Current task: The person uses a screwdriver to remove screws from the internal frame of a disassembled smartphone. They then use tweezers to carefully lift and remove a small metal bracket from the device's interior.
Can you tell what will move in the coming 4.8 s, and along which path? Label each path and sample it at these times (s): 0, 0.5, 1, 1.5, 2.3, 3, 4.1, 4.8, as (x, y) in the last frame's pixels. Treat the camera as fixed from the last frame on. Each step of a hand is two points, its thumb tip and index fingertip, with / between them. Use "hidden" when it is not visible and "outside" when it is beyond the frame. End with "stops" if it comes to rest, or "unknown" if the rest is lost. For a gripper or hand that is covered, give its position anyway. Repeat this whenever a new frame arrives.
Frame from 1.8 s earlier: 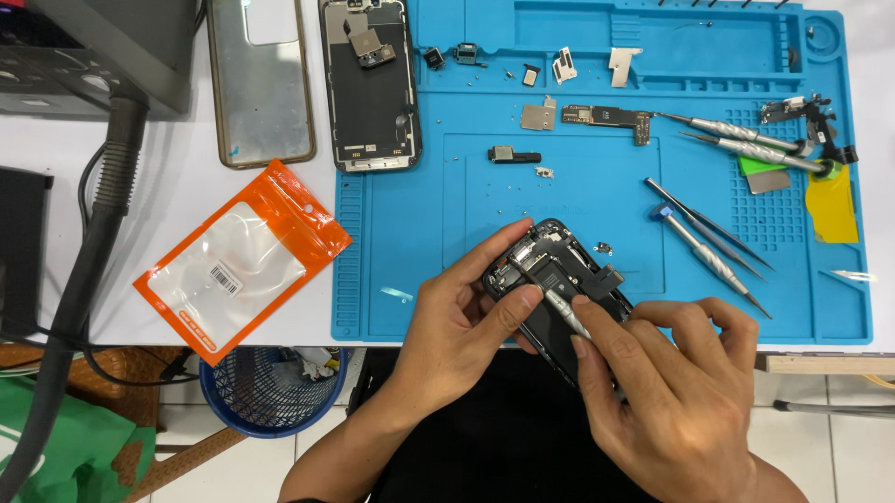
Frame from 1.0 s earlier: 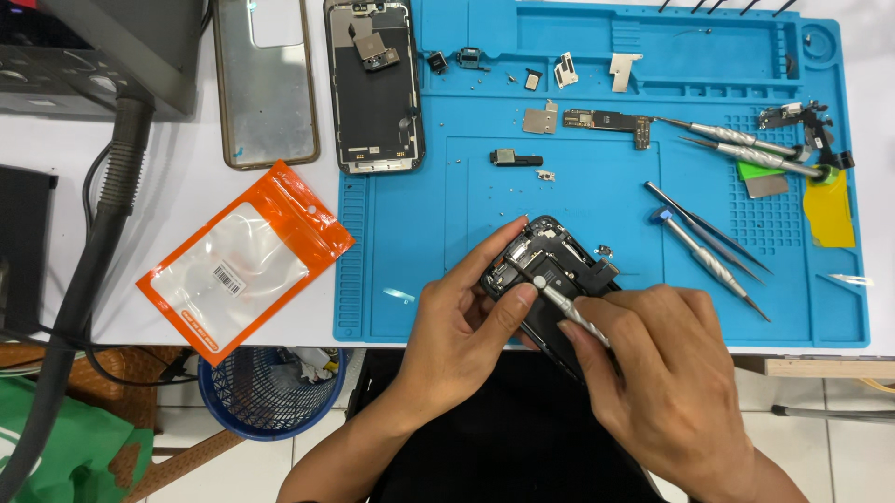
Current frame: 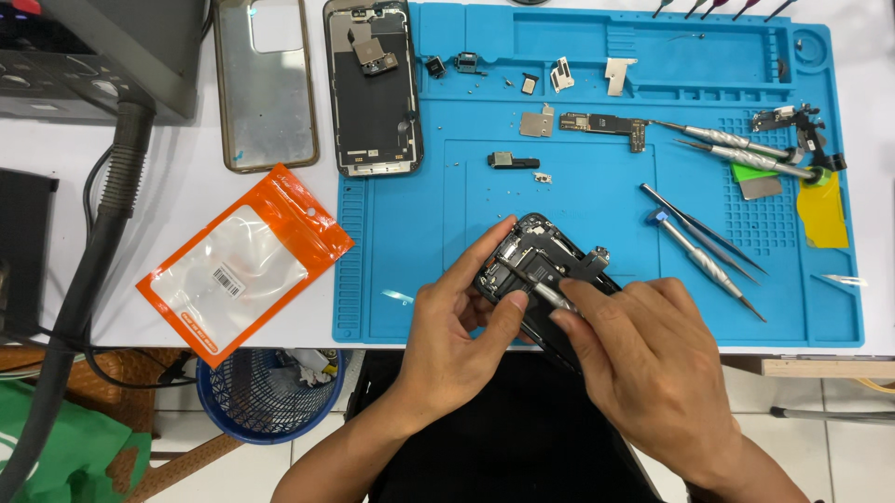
right hand: (560, 318)/(566, 287) (559, 320)/(564, 293) (562, 318)/(561, 290) (546, 326)/(559, 285) (555, 318)/(560, 293) (545, 328)/(551, 277) (553, 318)/(547, 289) (553, 325)/(549, 291)

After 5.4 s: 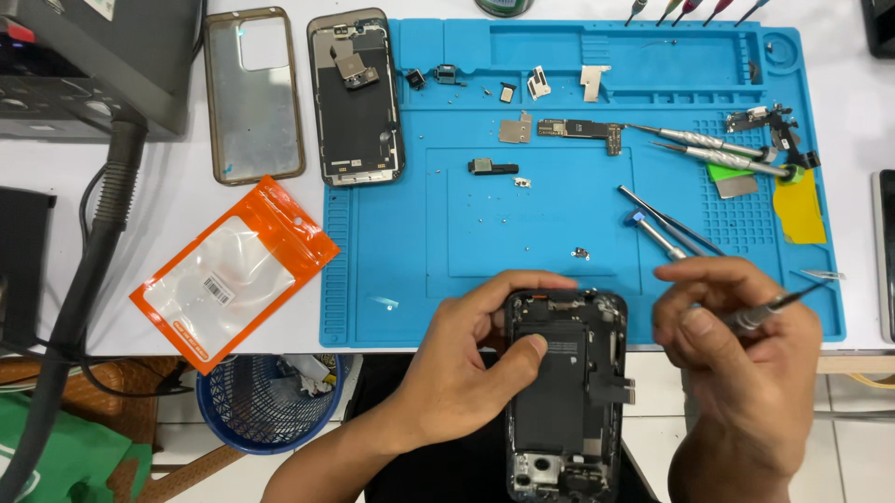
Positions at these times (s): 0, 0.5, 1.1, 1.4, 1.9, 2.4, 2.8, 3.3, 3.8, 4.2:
open smartphone chassis with battery: (565, 395) (583, 422) (584, 426) (588, 426) (587, 427) (588, 422) (589, 426) (605, 425) (572, 379) (553, 325)
silver precision screwdriver with dark cap: (755, 316) (715, 322) (650, 317) (660, 323) (663, 329) (664, 328) (689, 326) (722, 330) (720, 294) (580, 315)
left hand: (544, 336)/(575, 292) (568, 377)/(604, 328) (573, 357)/(586, 373) (573, 357)/(577, 381) (568, 361)/(574, 385) (559, 378)/(563, 330) (578, 396)/(585, 366) (587, 383)/(613, 340) (551, 343)/(546, 301) (533, 313)/(530, 271)
right hand: (687, 311)/(665, 271) (644, 329)/(625, 298) (597, 336)/(586, 345) (610, 332)/(589, 348) (606, 336)/(585, 347) (609, 334)/(584, 345) (626, 336)/(599, 336) (657, 335)/(621, 332) (707, 314)/(683, 245) (585, 334)/(586, 295)

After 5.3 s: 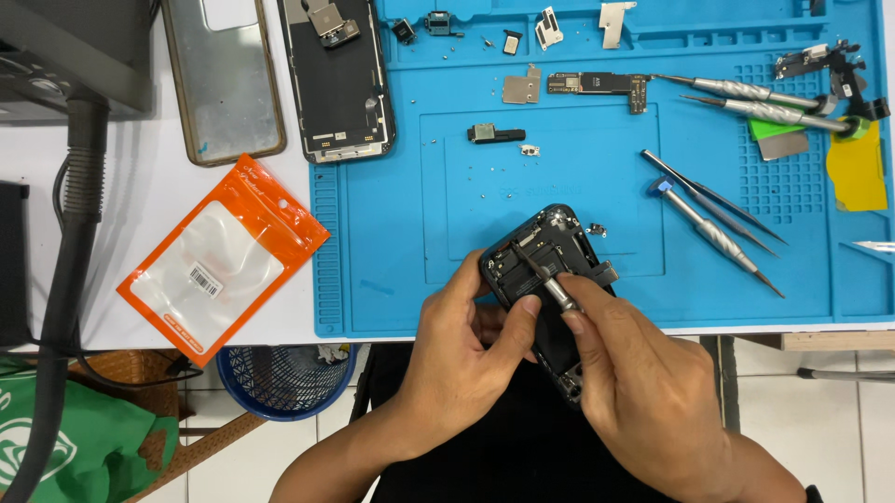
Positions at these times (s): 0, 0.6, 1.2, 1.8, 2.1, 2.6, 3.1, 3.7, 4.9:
silver precision screwdriver with dark cap: (565, 299) (555, 299) (549, 300) (552, 301) (552, 304) (548, 303) (547, 304) (543, 304) (539, 310)
left hand: (538, 304)/(537, 265) (538, 305)/(529, 274) (531, 305)/(530, 265) (534, 304)/(533, 267) (532, 305)/(529, 266) (531, 305)/(533, 267) (531, 306)/(528, 264) (528, 306)/(500, 219) (524, 314)/(496, 224)
right hand: (575, 319)/(570, 278) (564, 313)/(560, 285) (553, 311)/(549, 280) (564, 316)/(556, 284) (557, 318)/(550, 278) (563, 319)/(553, 281) (556, 319)/(548, 280) (541, 313)/(538, 275) (553, 326)/(542, 289)

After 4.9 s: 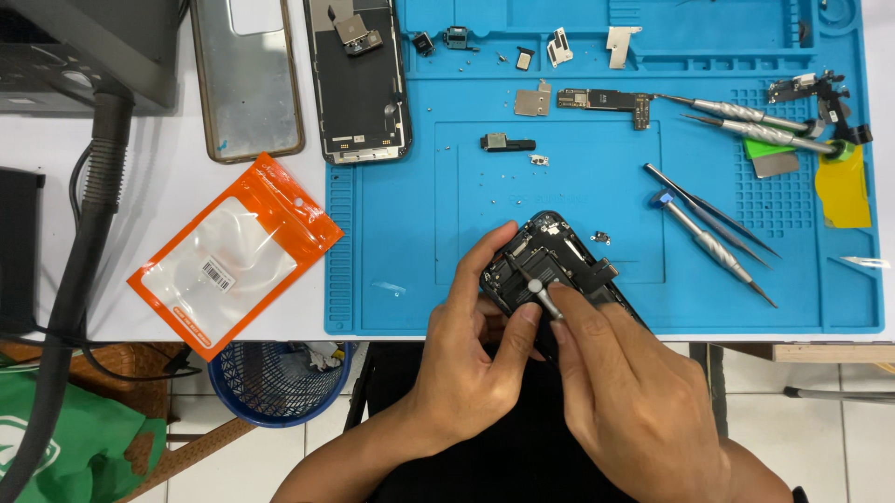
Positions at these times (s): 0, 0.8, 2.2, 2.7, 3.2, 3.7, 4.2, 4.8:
open smartphone chassis with battery: (571, 307) (573, 308) (548, 350) (556, 318) (553, 317) stops
silver precision screwdriver with dark cap: (552, 309) (557, 308) (680, 290) (594, 301) (591, 296) (587, 294) (584, 294) (572, 296)
left hand: (538, 312)/(513, 226) (538, 311)/(514, 226) (523, 322)/(522, 247) (536, 302)/(518, 233) (535, 303)/(520, 232) (536, 301)/(517, 232) stops
right hand: (565, 324)/(556, 288) (560, 325)/(561, 288) (678, 312)/(646, 234) (604, 329)/(601, 286) (600, 318)/(596, 274) (597, 319)/(596, 272) (603, 315)/(593, 273) (582, 310)/(583, 281)

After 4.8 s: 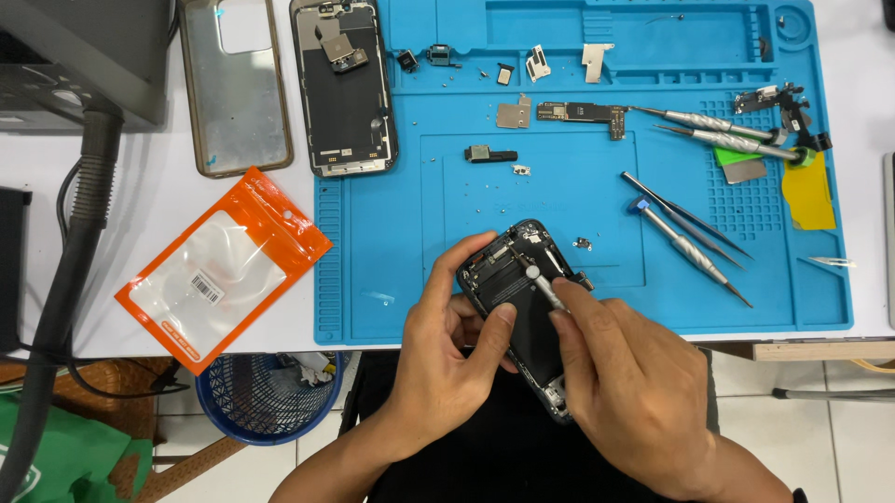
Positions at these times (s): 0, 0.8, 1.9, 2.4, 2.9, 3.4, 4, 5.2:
open smartphone chassis with battery: (531, 320) (534, 319) (533, 320) (532, 319) (540, 319) (542, 321) (564, 360) (596, 391)
silver precision screwdriver with dark cap: (554, 299) (557, 301) (566, 309) (576, 316) (660, 283) (711, 253) (769, 218) (770, 219)
left hand: (514, 310)/(495, 240) (515, 310)/(492, 239) (514, 312)/(492, 241) (513, 310)/(489, 239) (508, 306)/(482, 237) (511, 308)/(487, 238) (536, 324)/(532, 247) (573, 367)/(574, 283)
right hand: (564, 312)/(564, 284) (562, 323)/(563, 274) (557, 323)/(566, 272) (573, 328)/(577, 297) (665, 309)/(642, 242) (654, 311)/(620, 236) (760, 227)/(764, 192) (640, 370)/(619, 342)

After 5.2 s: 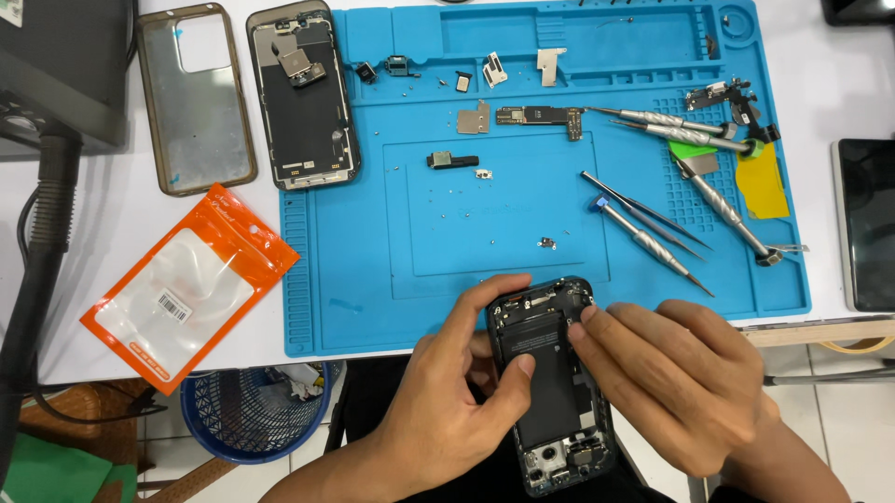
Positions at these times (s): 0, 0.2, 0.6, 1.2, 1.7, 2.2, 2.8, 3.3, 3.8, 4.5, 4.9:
open smartphone chassis with battery: (552, 386) (555, 395) (554, 412) (551, 430) (547, 432) (548, 435) (547, 437) (547, 438) (545, 437) (543, 436) (542, 429)
left hand: (531, 364)/(531, 282) (534, 377)/(533, 290) (533, 390)/(535, 308) (527, 383)/(536, 338) (524, 372)/(532, 366) (521, 378)/(512, 405) (521, 377)/(514, 407) (523, 381)/(512, 408) (522, 382)/(503, 415) (521, 381)/(510, 410) (528, 383)/(529, 356)
right hand: (589, 363)/(571, 336) (608, 390)/(582, 354) (604, 400)/(582, 377) (588, 438)/(580, 404) (591, 417)/(569, 400) (590, 441)/(577, 414) (591, 439)/(577, 416) (586, 450)/(575, 421) (595, 436)/(578, 425) (585, 447)/(570, 414) (592, 421)/(568, 404)

